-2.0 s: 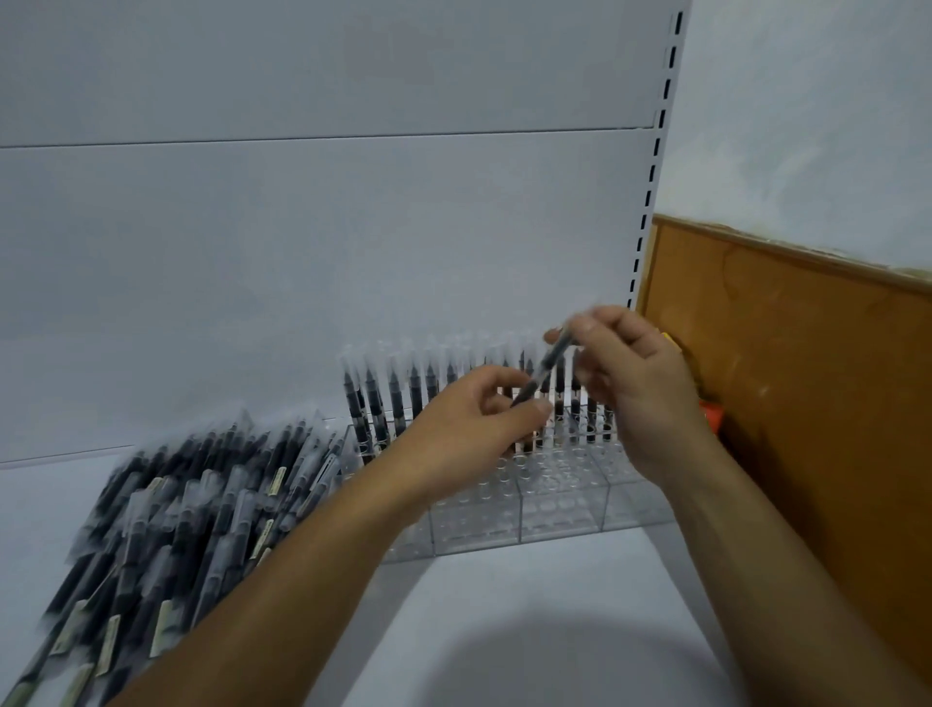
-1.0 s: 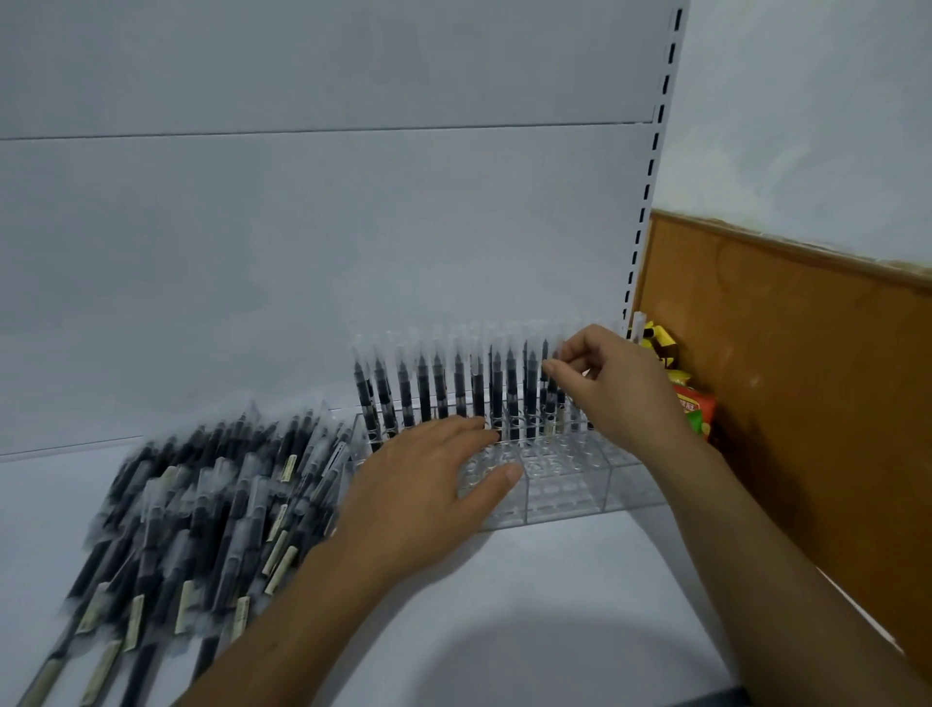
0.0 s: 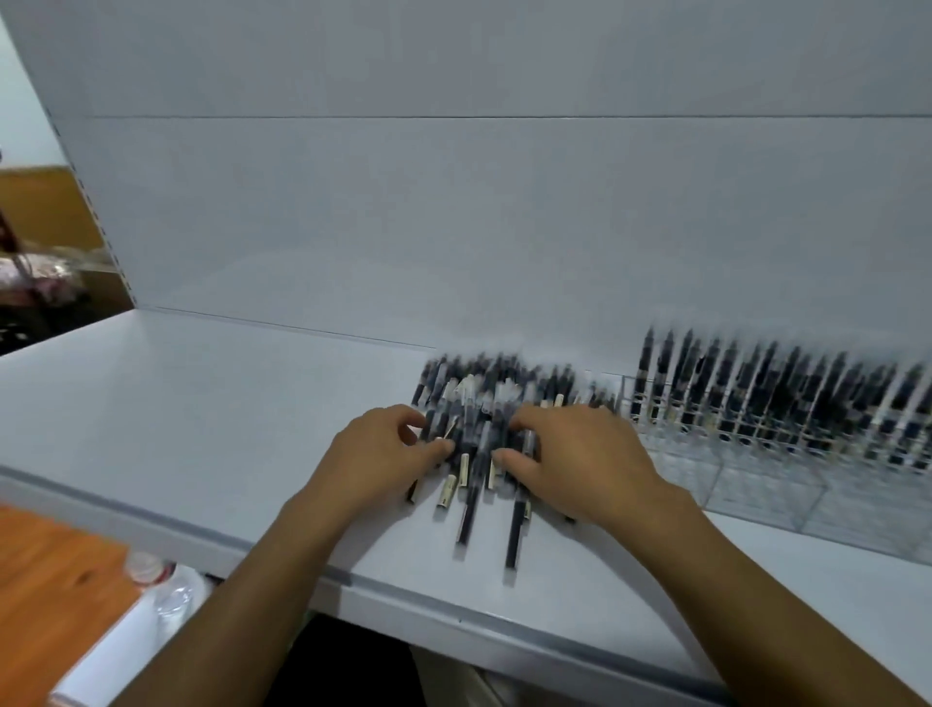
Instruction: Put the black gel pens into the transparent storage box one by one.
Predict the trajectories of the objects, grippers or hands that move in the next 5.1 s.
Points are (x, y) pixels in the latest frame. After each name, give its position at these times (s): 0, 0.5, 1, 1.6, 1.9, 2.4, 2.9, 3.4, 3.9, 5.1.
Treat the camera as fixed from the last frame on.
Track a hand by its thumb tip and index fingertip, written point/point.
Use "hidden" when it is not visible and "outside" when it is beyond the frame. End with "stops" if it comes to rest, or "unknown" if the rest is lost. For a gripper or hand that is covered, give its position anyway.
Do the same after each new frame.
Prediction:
black gel pen: (520, 506) (522, 493) (529, 478) (531, 466) (531, 457) (681, 397) outside (894, 404) (931, 418) hidden
black gel pen: hidden hidden hidden hidden (464, 448) (559, 387) (805, 390) (831, 403) (844, 408) outside
black gel pen: hidden hidden (440, 428) (478, 381) (489, 383) (570, 297) (834, 305) (862, 318) (886, 325) (922, 340)
left hand: (451, 438)/(427, 418) (460, 419)/(422, 446) (432, 409)/(429, 422) (493, 409)/(450, 420) (472, 404)/(451, 420) (565, 323)/(561, 353) (836, 346)/(846, 372) (870, 358)/(877, 385) (885, 367)/(896, 393) (907, 374)/(926, 414)
right hand: (486, 439)/(506, 418) (513, 428)/(524, 414) (503, 411)/(512, 416) (530, 387)/(528, 395) (526, 388)/(526, 395) (680, 336)/(674, 341) outside (891, 364)/(903, 364) outside/(923, 390) outside

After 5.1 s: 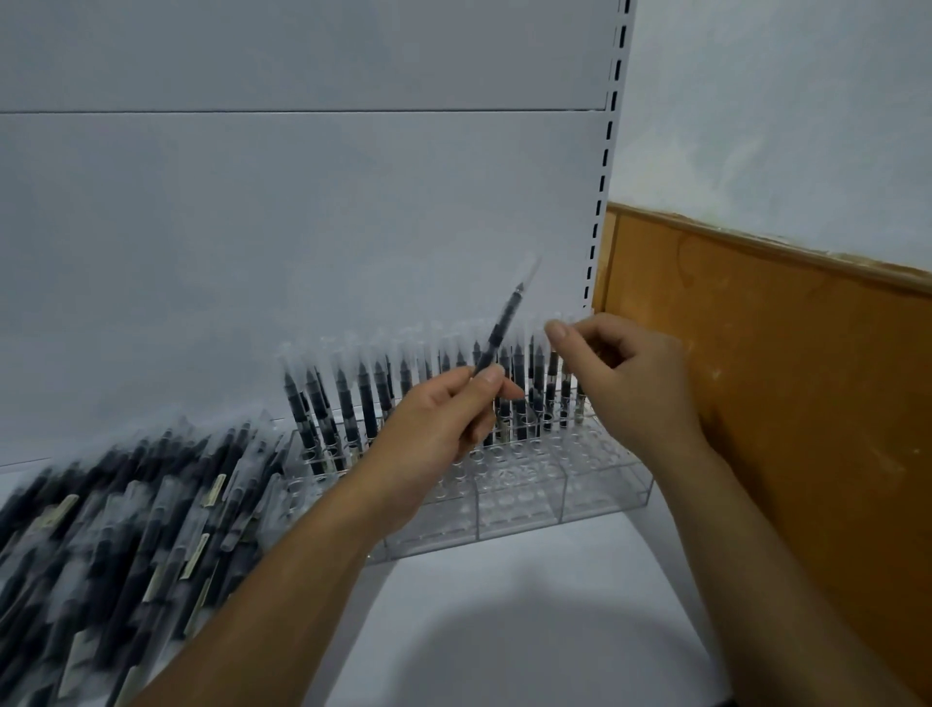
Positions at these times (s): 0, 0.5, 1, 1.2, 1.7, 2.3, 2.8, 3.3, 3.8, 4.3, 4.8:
black gel pen: (501, 327) (624, 305) (563, 377) (561, 378) (561, 384) hidden hidden hidden hidden hidden hidden
black gel pen: hidden hidden hidden hidden hidden hidden hidden (93, 561) (40, 597) (45, 514) (465, 398)
black gel pen: hidden hidden hidden hidden hidden hidden hidden outside outside outside (379, 405)
black gel pen: hidden hidden hidden hidden hidden hidden hidden hidden hidden outside (366, 378)
left hand: (496, 363)/(524, 395) (532, 401)/(535, 382) (518, 461)/(504, 410) (520, 463)/(505, 411) (466, 446)/(469, 406) outside (28, 597)/outside outside outside outside (378, 394)/(391, 396)
right hand: (550, 326)/(550, 348) (622, 292)/(612, 302) (547, 371)/(561, 380) (545, 372)/(562, 380) (545, 360)/(564, 365) (105, 523)/(172, 488) (116, 549)/(172, 551) (78, 522)/(106, 529) (23, 542)/(39, 539) (37, 484)/(53, 478) (454, 378)/(460, 373)

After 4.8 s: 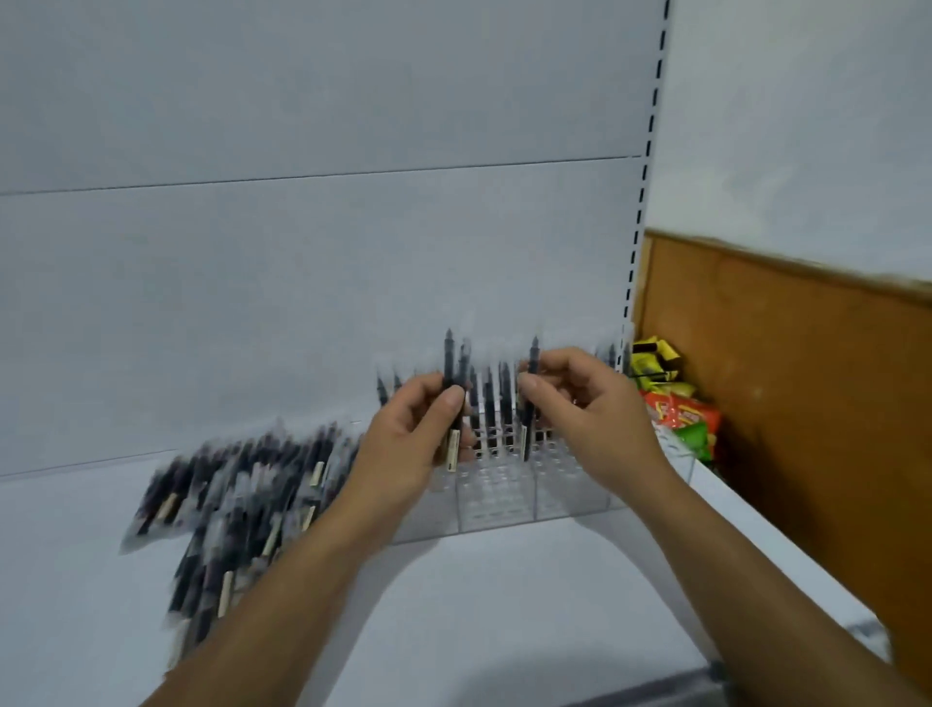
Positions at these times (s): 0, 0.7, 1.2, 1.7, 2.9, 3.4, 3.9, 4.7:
black gel pen: (530, 394) (629, 352) (619, 393) (627, 389) hidden hidden hidden hidden
black gel pen: (459, 401) (585, 357) (600, 366) (629, 344) hidden hidden hidden hidden
black gel pen: (449, 379) (563, 348) (568, 357) (590, 359) (584, 354) (421, 386) (388, 406) (390, 423)
left hand: (459, 392)/(468, 394) (569, 365)/(581, 366) (584, 376)/(589, 370) (574, 355)/(593, 387) (574, 357)/(595, 386) (352, 427)/(335, 405) (395, 446)/(394, 423) (395, 443)/(395, 419)
right hand: (519, 380)/(525, 374) (620, 339)/(624, 336) (608, 383)/(619, 384) (640, 327)/(628, 330) (579, 348)/(580, 366) (420, 357)/(430, 374) (373, 380)/(396, 393) (384, 405)/(399, 414)

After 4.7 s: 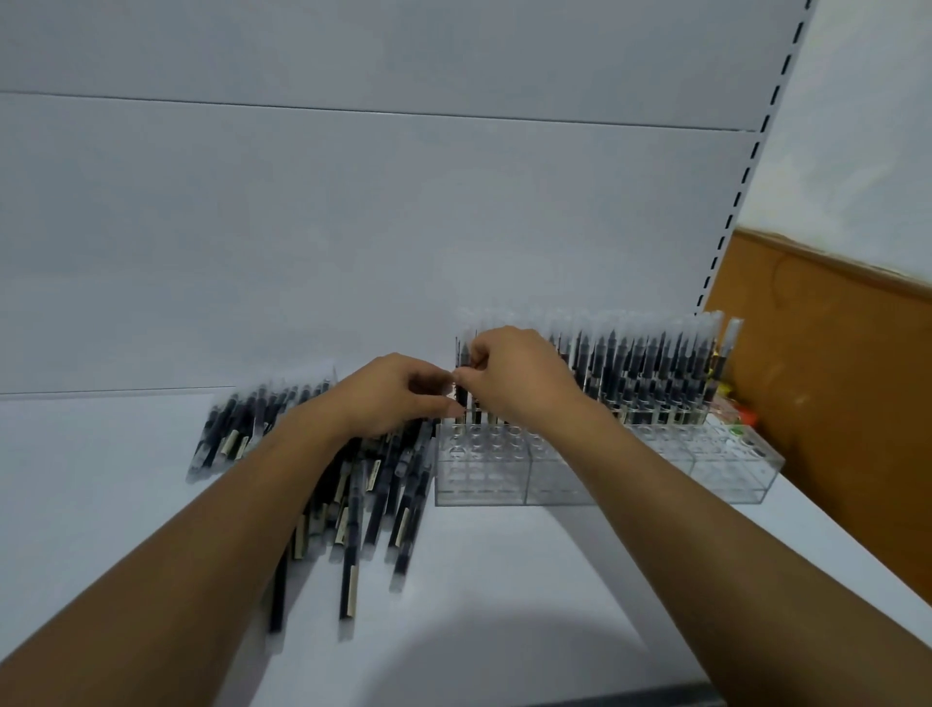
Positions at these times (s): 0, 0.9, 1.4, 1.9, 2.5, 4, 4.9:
black gel pen: hidden hidden hidden (296, 461) (297, 457) (488, 356) (479, 380)
black gel pen: hidden hidden hidden (254, 435) (268, 406) (450, 325) (496, 338)
black gel pen: hidden hidden hidden (238, 441) (257, 404) (437, 335) (466, 349)
left hand: (464, 406)/(460, 382) (288, 459)/(248, 441) (249, 401)/(216, 418) (266, 418)/(232, 429) (274, 411)/(253, 423) (451, 358)/(460, 336) (469, 375)/(473, 346)
right hand: (456, 367)/(474, 378) (290, 441)/(307, 402) (260, 459)/(306, 444) (289, 445)/(324, 477) (293, 410)/(307, 435) (486, 334)/(494, 337) (502, 323)/(497, 330)

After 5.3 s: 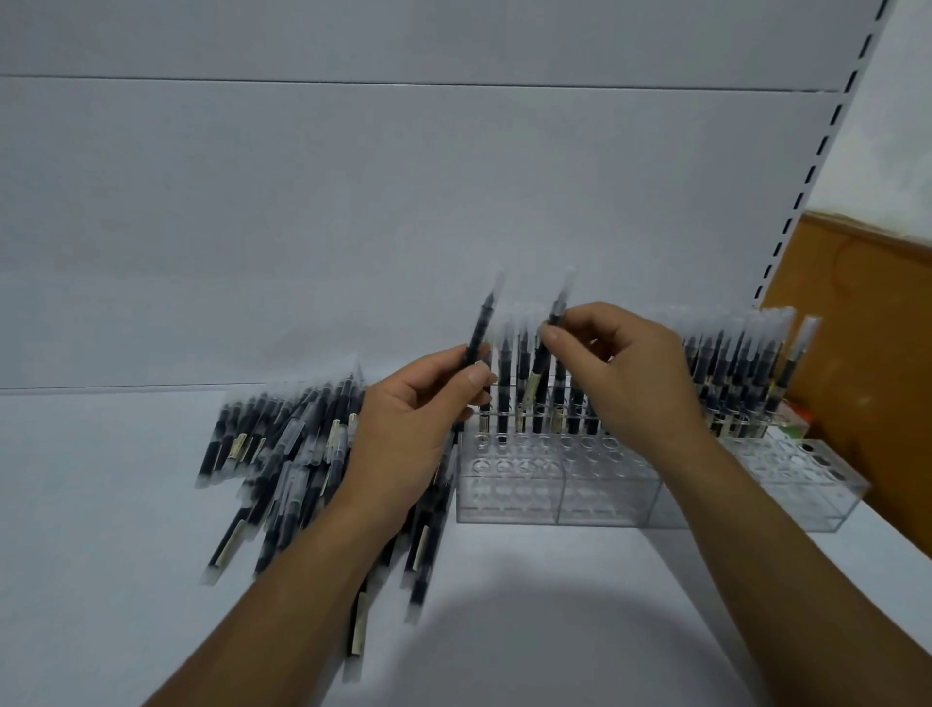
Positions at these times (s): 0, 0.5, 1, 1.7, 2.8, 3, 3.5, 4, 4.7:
black gel pen: (545, 350) (526, 385) (527, 388) hidden hidden hidden hidden hidden hidden
black gel pen: (475, 343) (489, 352) (587, 320) (543, 386) hidden hidden hidden hidden hidden
black gel pen: hidden hidden hidden hidden hidden hidden (315, 516) (315, 517) (400, 372)
black gel pen: hidden hidden hidden hidden hidden hidden (262, 564) (230, 522) (313, 374)
black gel pen: hidden hidden hidden hidden hidden hidden (247, 566) (260, 545) (278, 427)
left hand: (482, 368)/(488, 343) (492, 378)/(498, 351) (543, 433)/(524, 386) (545, 454)/(524, 409) (280, 493)/(258, 465) (298, 511)/(265, 470) (277, 488)/(245, 506) (266, 465)/(272, 472) (315, 375)/(340, 366)
right hand: (545, 328)/(545, 328) (532, 364)/(539, 367) (601, 296)/(593, 305) (530, 372)/(546, 378) (278, 514)/(331, 478) (281, 514)/(332, 478) (274, 520)/(303, 494) (296, 515)/(301, 520) (386, 397)/(391, 364)

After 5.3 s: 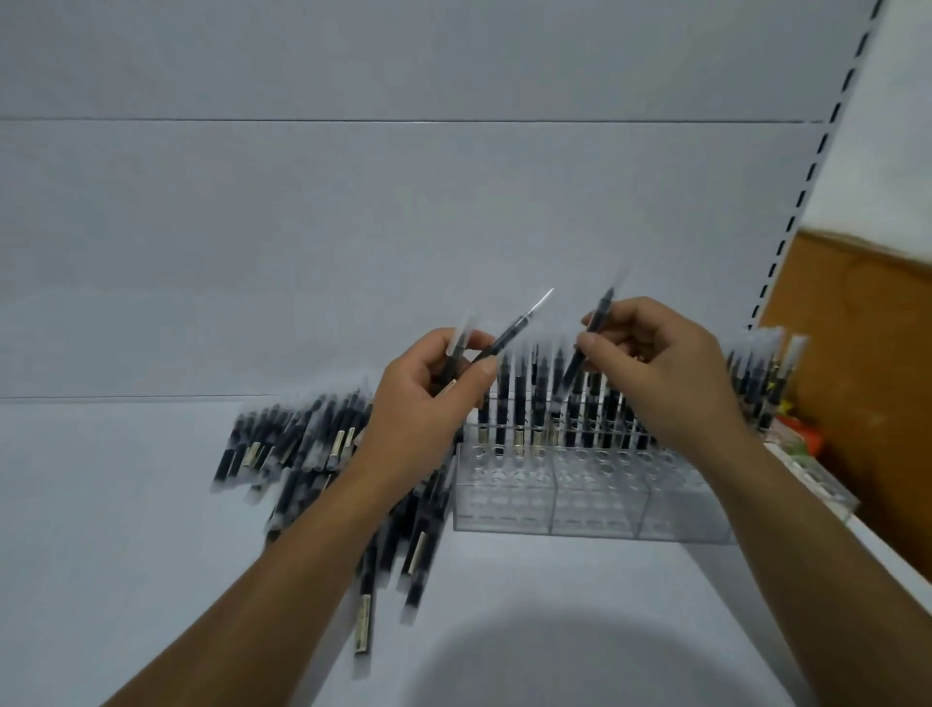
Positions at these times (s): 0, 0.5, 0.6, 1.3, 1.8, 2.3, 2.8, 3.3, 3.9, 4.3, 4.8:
black gel pen: (590, 335) (559, 405) (559, 406) (563, 402) (563, 402) (563, 402) hidden hidden hidden hidden hidden
black gel pen: (495, 347) (516, 395) (523, 400) (658, 326) (610, 363) (587, 397) (600, 401) hidden hidden hidden hidden
black gel pen: (444, 379) (469, 403) (477, 405) (480, 404) (489, 411) (494, 412) (513, 402) (577, 376) (624, 379) (601, 396) (597, 405)
left hand: (492, 358)/(497, 349) (513, 411)/(520, 395) (517, 415)/(528, 400) (522, 402)/(527, 397) (527, 410)/(527, 404) (532, 410)/(532, 402) (540, 398)/(548, 401) (598, 380)/(603, 378) (586, 488)/(563, 415) (588, 494)/(564, 414) (587, 496)/(563, 418)
right hand: (581, 338)/(583, 327) (552, 395)/(557, 388) (553, 400)/(558, 391) (679, 302)/(674, 310) (616, 335)/(625, 344) (583, 369)/(595, 372) (602, 356)/(601, 364) (616, 350)/(605, 342) (634, 328)/(638, 322) (599, 364)/(604, 361) (589, 377)/(603, 382)

